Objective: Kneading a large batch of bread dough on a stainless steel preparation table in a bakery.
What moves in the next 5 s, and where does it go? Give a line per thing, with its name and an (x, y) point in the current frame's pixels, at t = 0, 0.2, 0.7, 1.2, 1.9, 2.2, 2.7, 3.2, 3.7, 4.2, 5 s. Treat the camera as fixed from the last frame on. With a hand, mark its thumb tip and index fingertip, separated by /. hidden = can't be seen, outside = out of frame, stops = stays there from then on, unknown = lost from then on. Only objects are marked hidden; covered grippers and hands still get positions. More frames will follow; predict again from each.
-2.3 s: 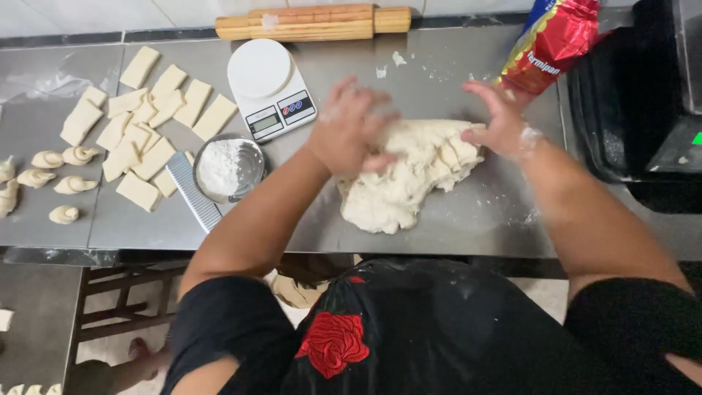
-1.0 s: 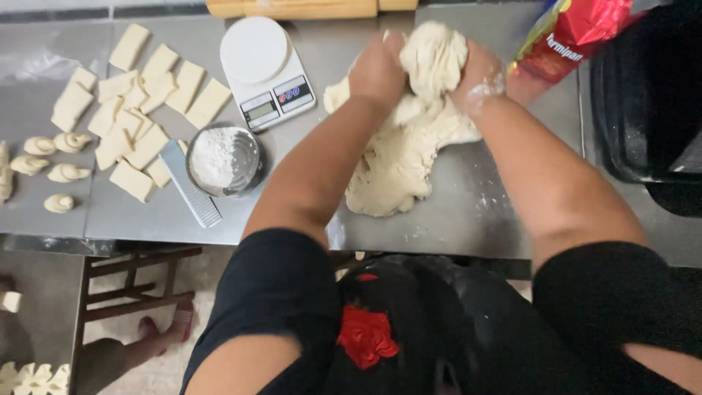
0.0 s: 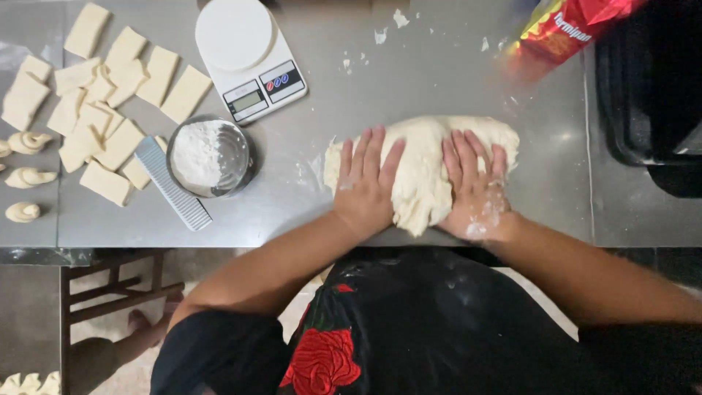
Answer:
large mass of bread dough: (422, 167) (419, 120) (403, 76) (448, 172) (427, 154) (435, 137) (414, 196) (436, 175) (436, 119) (420, 184) (433, 129)
left hand: (396, 175)/(401, 141) (393, 118)/(394, 66) (363, 39)/(361, 47) (384, 203)/(387, 164) (430, 240)/(437, 190) (430, 239)/(429, 191) (422, 140)/(404, 91) (457, 169)/(459, 99) (429, 11)/(426, 18) (425, 170)/(417, 134) (415, 32)/(427, 14)
right hand: (424, 205)/(445, 140) (403, 160)/(437, 68) (432, 130)/(431, 96) (525, 154)/(537, 139) (439, 123)/(463, 88) (463, 32)/(466, 5) (423, 192)/(409, 169) (448, 187)/(473, 102) (432, 87)/(433, 32) (452, 163)/(467, 104) (441, 44)/(452, 15)

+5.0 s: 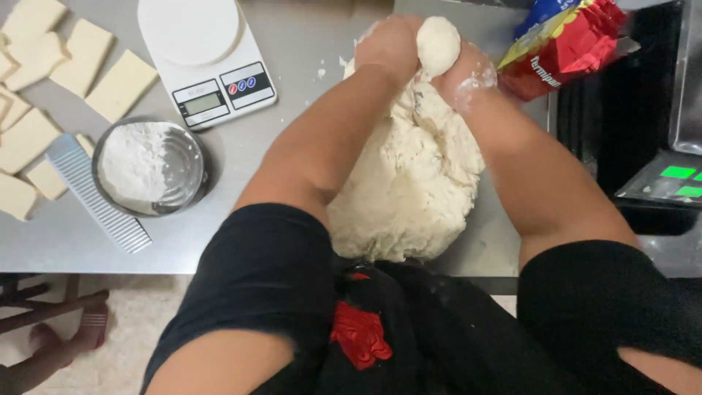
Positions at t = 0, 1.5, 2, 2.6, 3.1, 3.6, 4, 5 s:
large mass of bread dough: (411, 159) (397, 151) (409, 224) (395, 196) (393, 127) (397, 186) (398, 195) (401, 141)
left hand: (405, 59)/(417, 40) (370, 47)/(375, 25) (345, 306)/(391, 273) (377, 212)/(382, 177) (363, 59)/(363, 50) (335, 241)/(347, 189) (350, 263)/(345, 155) (337, 82)/(338, 88)
right hand: (426, 72)/(440, 43) (377, 76)/(388, 62) (430, 229)/(435, 179) (393, 241)/(385, 176) (372, 87)/(382, 58) (425, 232)/(412, 182) (363, 258)/(350, 172) (370, 117)/(368, 81)

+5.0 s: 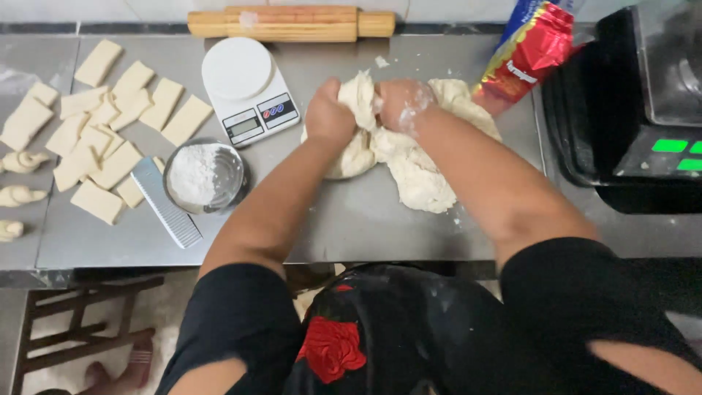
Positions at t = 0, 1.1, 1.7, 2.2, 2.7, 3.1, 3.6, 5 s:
large mass of bread dough: (404, 143) (409, 136) (413, 144) (417, 143) (401, 182) (395, 192) (394, 146) (394, 171)
left hand: (342, 96)/(344, 102) (408, 147)/(379, 89) (380, 171)/(373, 153) (370, 198)/(359, 145) (359, 126)/(339, 106) (385, 221)/(391, 138) (393, 130)/(386, 74) (390, 201)/(384, 147)
right hand: (375, 127)/(370, 98) (399, 143)/(376, 85) (411, 177)/(407, 142) (457, 107)/(483, 90) (363, 192)/(378, 132) (400, 246)/(417, 165) (392, 146)/(422, 82) (406, 231)/(393, 150)

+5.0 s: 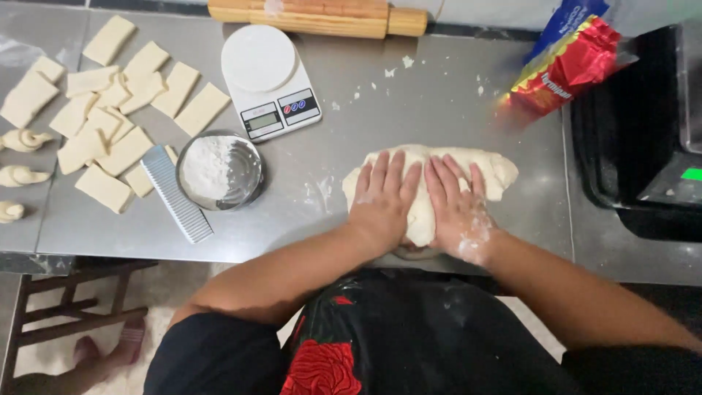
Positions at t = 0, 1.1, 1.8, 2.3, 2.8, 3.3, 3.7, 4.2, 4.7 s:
large mass of bread dough: (426, 189) (437, 191) (420, 154) (409, 135) (440, 187) (424, 189) (438, 178) (441, 165) (424, 202)
left hand: (420, 220)/(419, 165) (386, 241)/(389, 206) (392, 190)/(382, 121) (358, 86)/(363, 86) (368, 236)/(370, 199) (414, 246)/(417, 179) (421, 236)/(444, 193) (417, 239)/(434, 199) (520, 181)/(517, 154)
right hand: (430, 249)/(427, 168) (453, 221)/(455, 184) (396, 187)/(388, 124) (395, 85)/(385, 74) (452, 221)/(452, 203) (424, 151)/(445, 134) (458, 211)/(471, 182) (480, 104)/(494, 101) (428, 231)/(443, 193)

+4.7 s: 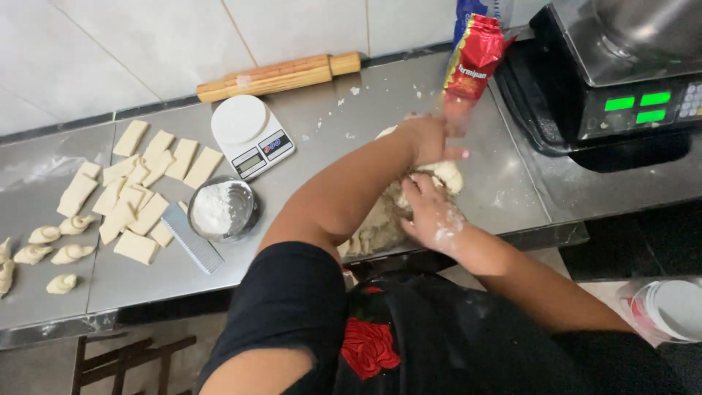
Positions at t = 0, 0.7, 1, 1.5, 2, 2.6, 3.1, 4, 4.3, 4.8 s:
large mass of bread dough: (395, 195) (399, 156) (409, 156) (402, 184) (392, 166) (403, 171) (392, 191) (386, 154) (385, 187) (389, 184)
left hand: (468, 153)/(463, 135) (435, 106)/(433, 84) (437, 77)/(419, 76) (406, 220)/(415, 188) (406, 126)/(417, 95) (397, 179)/(400, 153) (397, 208)/(409, 133) (387, 92)/(389, 89) (354, 218)/(358, 199) (379, 210)/(390, 138)
right hand: (404, 219)/(407, 182) (435, 186)/(449, 159) (434, 184)/(449, 162) (430, 192)/(446, 144) (428, 178)/(437, 156) (452, 166)/(477, 139) (386, 229)/(394, 162) (430, 101)/(427, 88) (430, 224)/(417, 192) (415, 215)/(412, 159)

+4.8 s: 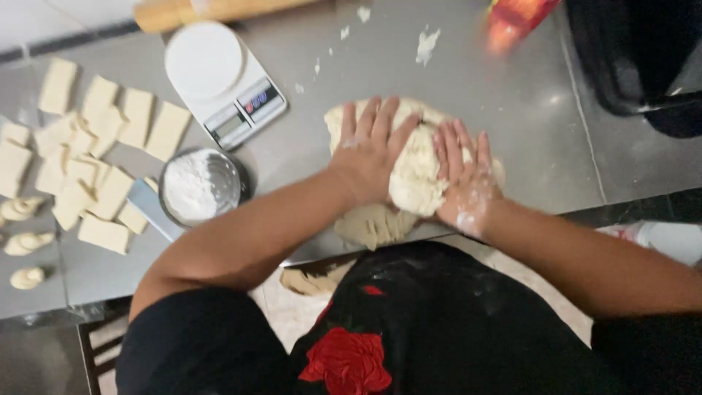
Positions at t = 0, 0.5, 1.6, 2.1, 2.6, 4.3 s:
large mass of bread dough: (408, 170) (396, 93) (416, 178) (392, 152) (368, 125) (378, 163)
left hand: (397, 211)/(415, 116) (408, 46)/(406, 36) (432, 192)/(422, 144) unknown
right hand: (436, 201)/(438, 133) (424, 65)/(431, 43) (459, 226)/(419, 153) unknown

